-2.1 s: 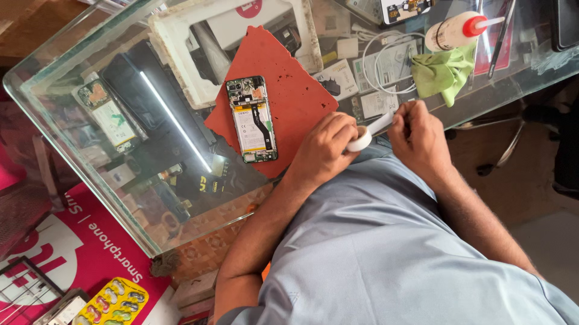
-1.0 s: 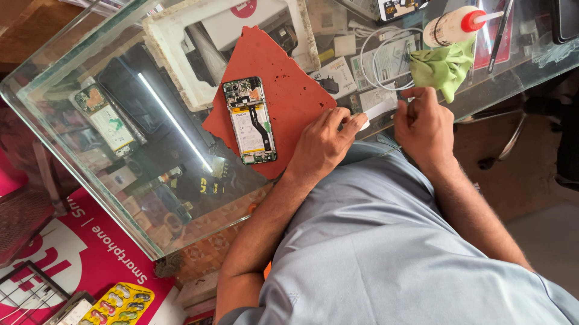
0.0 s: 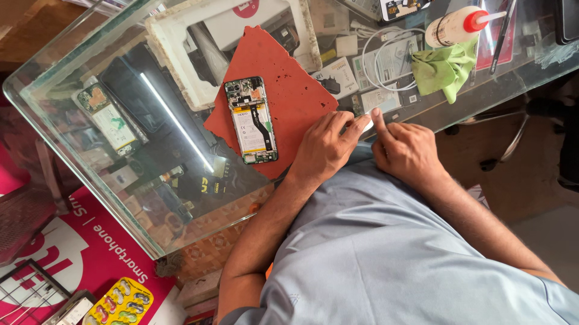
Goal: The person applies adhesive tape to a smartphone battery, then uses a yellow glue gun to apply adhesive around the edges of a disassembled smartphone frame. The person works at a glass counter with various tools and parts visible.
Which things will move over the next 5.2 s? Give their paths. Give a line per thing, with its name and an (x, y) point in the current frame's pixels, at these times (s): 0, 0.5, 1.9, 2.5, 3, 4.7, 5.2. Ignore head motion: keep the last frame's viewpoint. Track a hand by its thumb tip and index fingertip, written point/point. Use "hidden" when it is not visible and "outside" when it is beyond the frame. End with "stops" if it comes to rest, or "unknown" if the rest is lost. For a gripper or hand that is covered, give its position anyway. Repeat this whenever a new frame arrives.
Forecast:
green cloth: (443, 70) (443, 70) (443, 70) (463, 66) stops
metal tweezers: hidden hidden hidden hidden (507, 9) (493, 40) (493, 40)
right hand: (380, 139)/(374, 109) (379, 140)/(368, 115) (494, 77)/(489, 80) (522, 37)/(521, 34) (515, 30)/(504, 26) outside (383, 124)/(385, 119)

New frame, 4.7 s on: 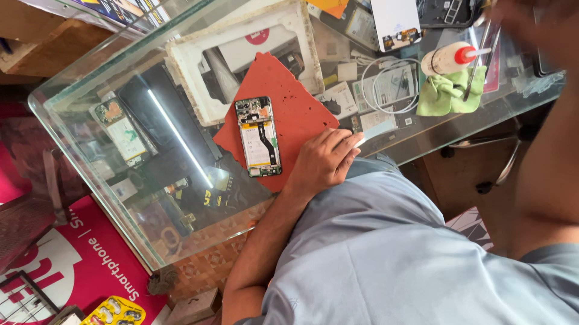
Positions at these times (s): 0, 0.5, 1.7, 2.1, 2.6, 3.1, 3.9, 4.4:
white tape roll: (358, 141) (361, 146) (359, 145) (359, 146) (358, 145) (357, 147) (332, 153) (380, 133)
left hand: (358, 151)/(360, 134) (356, 155)/(365, 136) (358, 155)/(364, 135) (357, 155)/(364, 136) (356, 156)/(362, 137) (361, 157)/(360, 137) (351, 149)/(331, 149) (369, 145)/(358, 124)
right hand: (514, 21)/(507, 22) (377, 142)/(380, 138) (375, 142)/(381, 141) (373, 142)/(377, 138) (371, 146)/(374, 141) (377, 158)/(381, 152) (405, 123)/(405, 111) (390, 146)/(394, 132)

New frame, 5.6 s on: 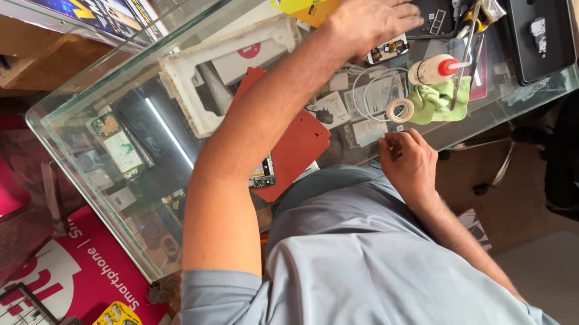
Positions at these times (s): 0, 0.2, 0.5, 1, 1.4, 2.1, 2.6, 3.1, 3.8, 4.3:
strip of white tape: (371, 137) (371, 137) (372, 139) (366, 140) (380, 137) (361, 158) (343, 166) (361, 175) (355, 165) (353, 164)
phone display panel with grey back: (387, 49) (389, 48) (381, 52) (373, 23) (327, 185) (335, 216) (344, 214) (342, 212) stops
left hand: (363, 43)/(423, 15) (365, 36)/(410, 24) (384, 33)/(398, 31) (354, 17)/(354, 11) (329, 153)/(343, 139) (355, 158)/(362, 156) (344, 168)/(345, 163) (350, 191)/(347, 157) (340, 169)/(339, 165) (336, 168)/(336, 162)
right hand: (381, 140)/(386, 139) (382, 138)/(389, 140) (382, 138)/(391, 138) (374, 148)/(387, 140) (378, 146)/(408, 142) (391, 160)/(383, 159) (356, 167)/(367, 159) (375, 162)/(382, 157) (373, 165)/(379, 158) (369, 163)/(379, 157)

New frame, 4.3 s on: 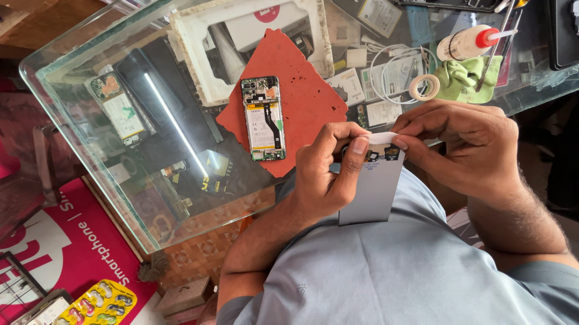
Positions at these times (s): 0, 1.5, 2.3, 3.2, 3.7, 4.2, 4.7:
strip of white tape: (381, 138) (374, 138) (382, 144) (383, 143) (374, 143) (373, 157) (375, 154)
left hand: (363, 141)/(362, 136) (354, 147)/(360, 136) (362, 146)/(359, 141) (361, 146)/(359, 140) (366, 153)/(365, 138) (361, 156)/(366, 150) (379, 156)/(373, 143)
right hand: (397, 139)/(408, 133) (396, 144)/(404, 135) (409, 143)/(410, 137) (398, 149)/(396, 134) (397, 149)/(398, 137) (387, 158)/(391, 152) (388, 154)/(390, 156)

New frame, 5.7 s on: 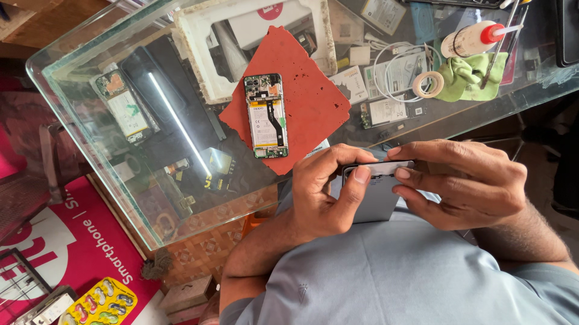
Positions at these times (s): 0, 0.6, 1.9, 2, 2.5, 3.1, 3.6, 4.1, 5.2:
strip of white tape: (385, 169) hidden hidden hidden hidden (403, 73) hidden hidden hidden
phone display panel with grey back: (375, 192) (378, 190) (392, 181) (393, 180) (362, 177) (352, 115) (374, 18) outside outside
open smartphone frame with battery: (266, 116) (266, 116) (266, 116) (266, 116) (266, 116) (266, 116) (267, 108) (267, 111) (285, 96)
left hand: (365, 168)/(369, 160) (388, 191)/(389, 174) (383, 186)/(387, 172) (384, 186)/(386, 172) (364, 156)/(365, 148) (305, 126)/(260, 107) (291, 125)/(239, 101) (289, 120)/(232, 99) (302, 103)/(264, 102)
right hand: (395, 181)/(402, 170) (397, 182)/(395, 189) (404, 187)/(401, 186) (410, 175)/(407, 176) (382, 151)/(387, 147) (407, 85)/(411, 75) (397, 45)/(419, 23) (423, 20)/(442, 18) outside

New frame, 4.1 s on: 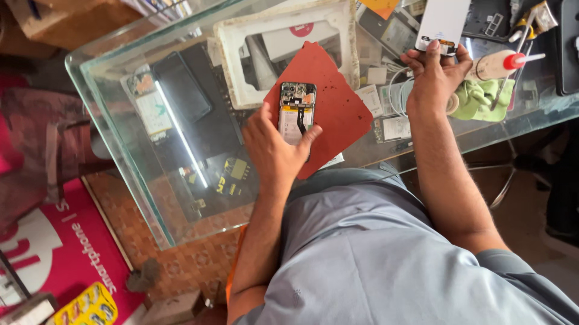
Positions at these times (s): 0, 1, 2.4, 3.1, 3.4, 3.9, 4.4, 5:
phone display panel with grey back: (444, 16) (442, 2) stops
open smartphone frame with battery: (296, 117) (313, 105) (318, 95) (318, 95) (318, 95) (318, 95) (322, 63) (312, 91)
yellow glue tube: hidden hidden (532, 46) (360, 133) (376, 118) (452, 83) (440, 81) (364, 105)
small white glue cap: hidden hidden hidden (355, 121) (353, 124) (367, 104) (388, 78) (388, 78)
left hand: (314, 128)/(263, 105) (326, 112)/(291, 110) (357, 137)/(333, 117) (357, 124)/(357, 114) (369, 128)/(357, 109) (376, 102)/(363, 106) (355, 92)/(321, 73) (328, 114)/(287, 97)
right hand: (436, 44)/(452, 43) outside (497, 84)/(508, 50) (371, 136)/(369, 121) (374, 125)/(373, 119) (445, 87)/(444, 82) (443, 87)/(439, 88) (364, 106)/(360, 106)

